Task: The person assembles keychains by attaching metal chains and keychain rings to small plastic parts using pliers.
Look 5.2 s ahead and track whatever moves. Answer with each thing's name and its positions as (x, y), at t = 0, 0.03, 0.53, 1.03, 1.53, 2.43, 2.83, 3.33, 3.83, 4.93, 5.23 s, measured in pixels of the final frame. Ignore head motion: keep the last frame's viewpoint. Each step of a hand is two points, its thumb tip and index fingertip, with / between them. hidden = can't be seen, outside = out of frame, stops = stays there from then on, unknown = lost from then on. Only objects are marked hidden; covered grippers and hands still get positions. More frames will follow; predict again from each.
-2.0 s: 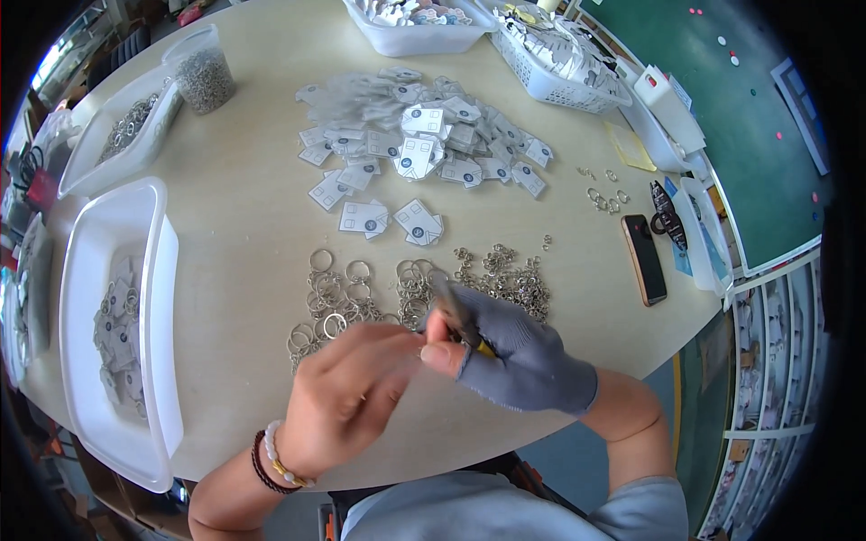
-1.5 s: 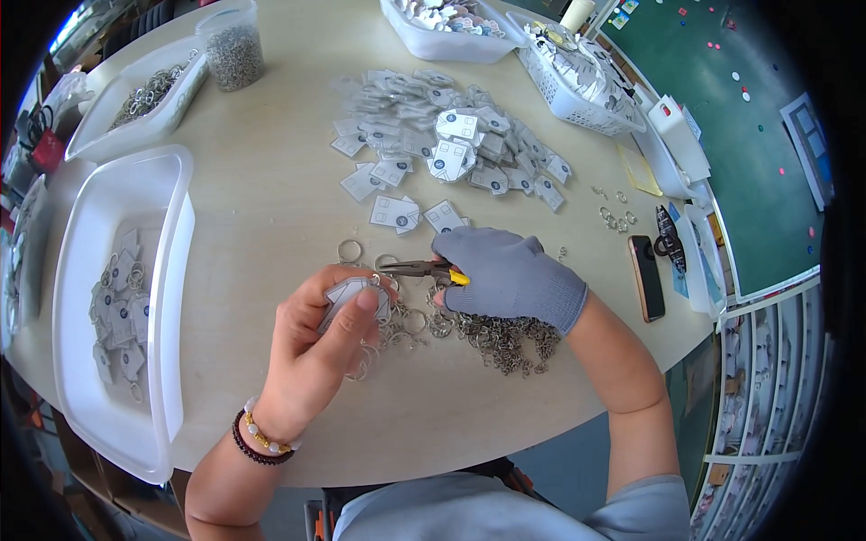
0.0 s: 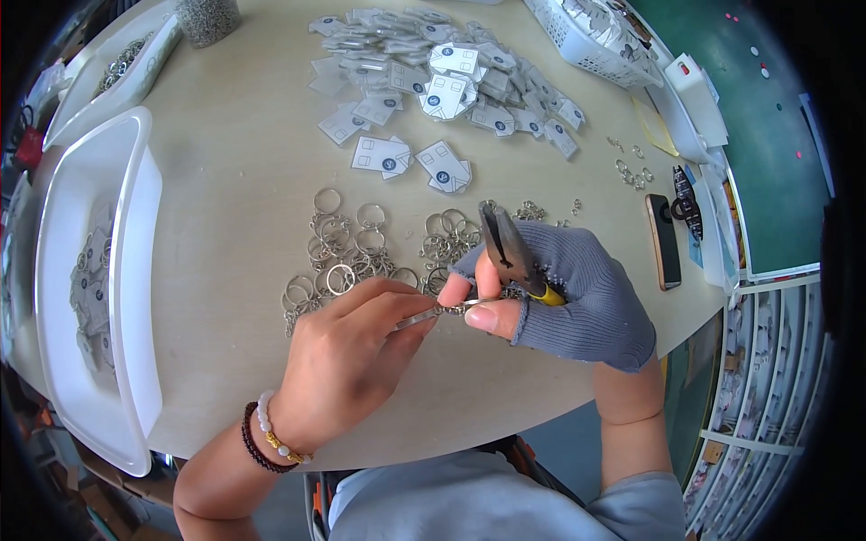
yellow-handled pliers: (517, 261) (516, 261) (520, 265) (510, 298) (466, 292) (420, 336) (409, 330) (578, 192) (546, 203) (517, 313) (531, 353)
house-shaped plastic tag set: (413, 321) (412, 321) (418, 329) (419, 330) (403, 331) (324, 340) (314, 325) hidden hidden hidden hidden
house-shaped plastic tag set: (444, 168) (444, 168) (444, 168) (444, 168) (444, 168) (444, 168) (444, 168) (444, 168) (436, 166) (444, 323) (454, 375)
metal key ring with chain: (467, 306) (466, 306) (470, 310) (445, 286) (429, 304) hidden hidden hidden hidden hidden hidden
left hand: (423, 329)/(424, 308) (423, 329)/(424, 308) (424, 338)/(429, 315) (420, 337)/(429, 311) (393, 330)/(415, 299) (333, 331)/(347, 304) (307, 321)/(316, 280) (108, 249)/(70, 194) (426, 192)/(420, 135) (466, 357)/(456, 324) (475, 395)/(486, 376)
right hand: (479, 321)/(490, 298) (478, 314)/(493, 299) (480, 320)/(492, 302) (496, 336)/(497, 307) (436, 321)/(451, 293) (431, 364)/(440, 294) (424, 361)/(435, 315) (580, 211)/(581, 203) (562, 218)/(566, 209) (493, 340)/(509, 301) (508, 379)/(512, 341)

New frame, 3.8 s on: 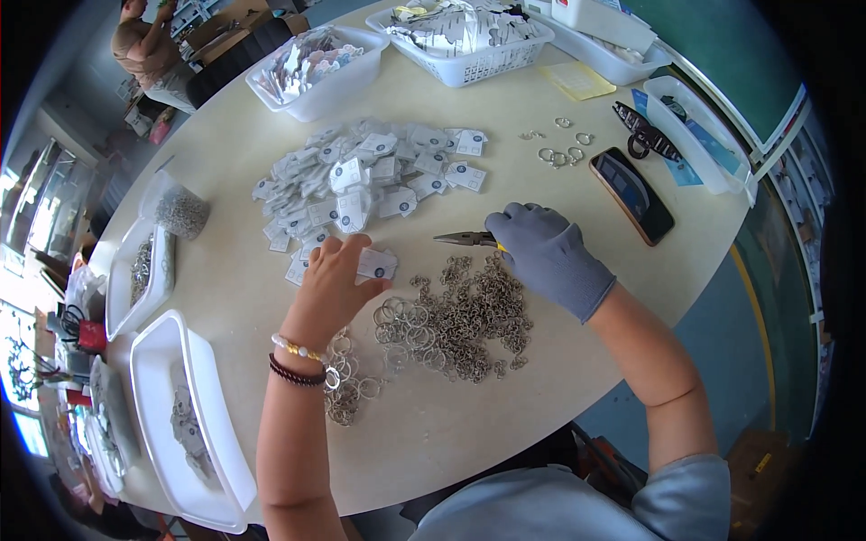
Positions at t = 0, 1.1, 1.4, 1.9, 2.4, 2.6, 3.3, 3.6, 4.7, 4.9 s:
yellow-handled pliers: (484, 239) (433, 367) (448, 395) (399, 304) (394, 315) (409, 284) (395, 324) (401, 325) (385, 359) (375, 376)
house-shaped plastic tag set: (375, 265) (391, 389) (397, 423) (260, 376) (285, 370) (346, 375) (372, 387) (371, 388) (298, 399) (297, 406)
metal key ring with chain: hidden hidden hidden hidden hidden (388, 319) (377, 375) (381, 377) (326, 376) hidden
left hand: (382, 285)/(359, 244) (419, 406)/(410, 384) (423, 434)/(427, 419) (284, 374)/(288, 362) (294, 365)/(306, 354) (356, 382)/(359, 371) (382, 391)/(377, 381) (382, 393)/(377, 380) (320, 398)/(302, 370) (322, 409)/(303, 377)
right hand: (507, 243)/(504, 233) (424, 392)/(423, 361) (438, 418)/(429, 390) (392, 325)/(396, 308) (397, 334)/(404, 315) (392, 322)/(399, 316) (385, 374)/(391, 372) (391, 377)/(395, 372) (405, 379)/(361, 338) (398, 387)/(355, 347)

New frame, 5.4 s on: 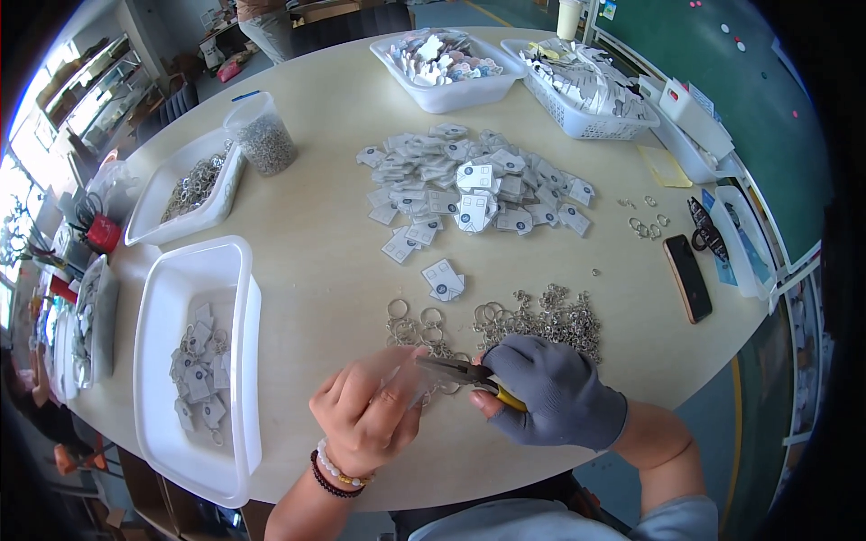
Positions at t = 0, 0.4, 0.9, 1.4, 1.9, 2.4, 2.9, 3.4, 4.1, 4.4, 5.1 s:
yellow-handled pliers: (476, 375) (527, 333) (596, 258) (617, 238) (589, 267) (596, 239) (574, 274) (511, 356) (443, 295) (427, 309) (526, 301)
house-shaped plastic tag set: (399, 379) (366, 367) hidden hidden hidden hidden hidden hidden hidden hidden hidden
house-shaped plastic tag set: (442, 280) (442, 280) (442, 280) (438, 277) (419, 281) (394, 344) (435, 367) (461, 386) (335, 339) (333, 337) (443, 377)
left hand: (404, 391)/(421, 356) (363, 376)/(371, 334) (264, 349)/(238, 296) (436, 302)/(433, 258) (414, 290)/(416, 265) (386, 344)/(381, 317) (433, 375)/(427, 347) (463, 399)/(465, 376) (334, 328)/(348, 319) (327, 319)/(347, 314) (458, 383)/(455, 372)
right hand: (475, 399)/(491, 370) (517, 352)/(519, 316) (595, 274)/(603, 265) (611, 260)/(601, 253) (590, 280)/(596, 271) (593, 253)/(597, 248) (554, 301)/(561, 297) (486, 386)/(499, 376) (431, 316)/(444, 298) (430, 320)/(444, 306) (494, 341)/(490, 334)

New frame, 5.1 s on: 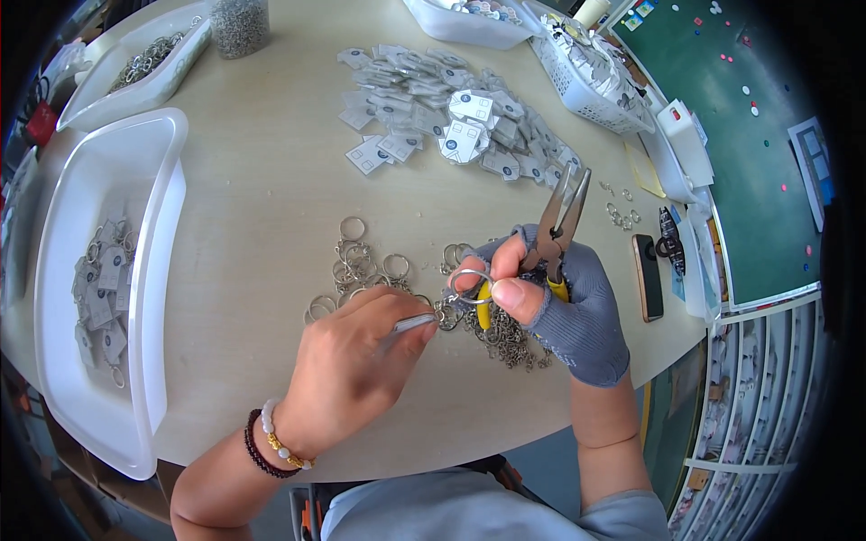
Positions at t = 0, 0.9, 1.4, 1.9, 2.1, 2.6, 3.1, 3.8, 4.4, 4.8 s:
yellow-handled pliers: (548, 248) (534, 248) (465, 331) (461, 326) (452, 328) (485, 325) (577, 228) (550, 235) (571, 247) (552, 302)
house-shaped plastic tag set: (410, 325) (381, 331) (373, 351) (381, 338) (367, 344) (388, 347) hidden hidden hidden hidden
house-shaped plastic tag set: (398, 145) (398, 145) (398, 145) (398, 145) (398, 145) (398, 145) (398, 145) (381, 146) (409, 177) (496, 340)
left hand: (425, 335)/(425, 320) (372, 331)/(396, 289) (362, 349)/(393, 305) (378, 326)/(397, 294) (381, 321)/(389, 298) (397, 346)/(410, 324) (60, 270)/(41, 213) (383, 177)/(345, 139) (388, 196)/(378, 183) (461, 353)/(480, 312)
right hand: (498, 289)/(494, 279) (535, 303)/(492, 228) (478, 348)/(458, 292) (460, 346)/(474, 328) (454, 348)/(461, 318) (495, 332)/(499, 272) (575, 236)/(574, 233) (550, 247)/(556, 240) (551, 265)/(552, 265) (524, 335)/(532, 329)

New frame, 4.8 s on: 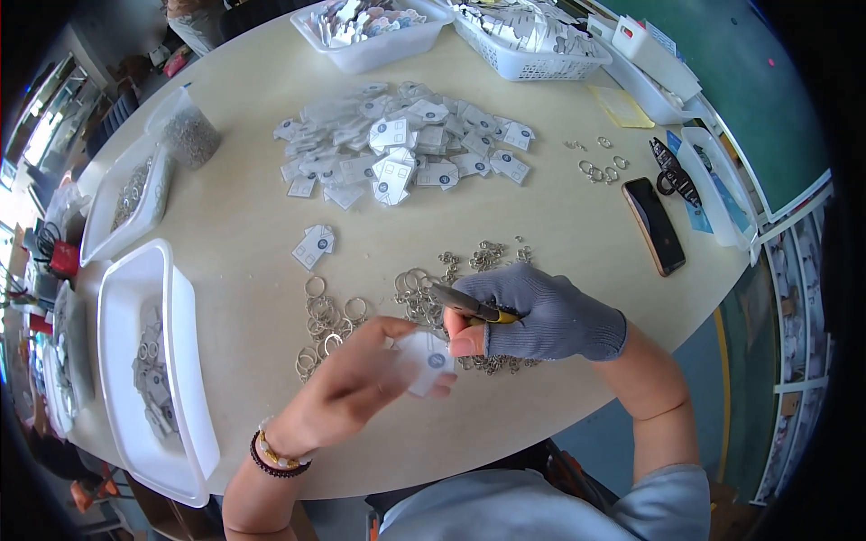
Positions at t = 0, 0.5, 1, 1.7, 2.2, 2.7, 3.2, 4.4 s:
yellow-handled pliers: (480, 310) (448, 371) (444, 375) (445, 386) (459, 369) (480, 333) (474, 351) (413, 253)
house-shaped plastic tag set: (424, 361) (375, 345) (377, 354) (378, 365) (380, 358) (412, 382) (416, 375) (345, 353)
left hand: (403, 376)/(417, 335) (397, 364)/(382, 324) (404, 366)/(383, 346) (408, 372)/(386, 359) (402, 376)/(389, 351) (415, 405)/(419, 376) (413, 401)/(415, 388) (351, 360)/(353, 350)
right hand: (450, 351)/(469, 340) (445, 423)/(450, 420) (440, 428)/(447, 421) (436, 434)/(448, 432) (449, 426)/(454, 420) (440, 392)/(458, 375) (438, 405)/(447, 389) (394, 304)/(398, 289)

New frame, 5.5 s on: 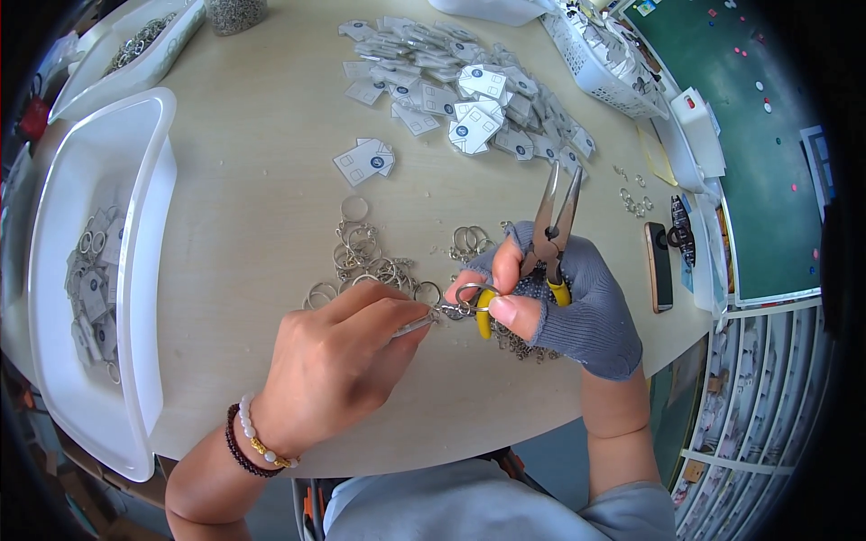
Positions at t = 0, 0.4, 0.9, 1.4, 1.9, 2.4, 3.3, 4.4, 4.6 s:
yellow-handled pliers: (547, 245) (551, 252) (541, 256) (491, 313) (517, 240) (427, 318) (640, 206) (575, 216) (574, 228)
house-shaped plastic tag set: (413, 326) (408, 338) (405, 346) (400, 352) (366, 353) (320, 338) hidden hidden hidden
house-shaped plastic tag set: (364, 161) (364, 161) (364, 161) (364, 161) (364, 161) (364, 161) (364, 161) (383, 147) (432, 231)
metal key ring with chain: (472, 299) (473, 308) (464, 310) (435, 317) hidden hidden hidden hidden hidden
left hand: (411, 336)/(415, 318) (416, 346)/(415, 328) (410, 346)/(419, 326) (393, 346)/(428, 309) (359, 344)/(395, 298) (323, 329)/(349, 278) unknown
right hand: (496, 307)/(505, 295) (497, 315)/(504, 303) (490, 317)/(500, 304) (462, 333)/(468, 310) (489, 313)/(449, 259) (448, 344)/(443, 258) (629, 213)/(629, 211) (560, 238)/(564, 230) (550, 266)/(549, 263)

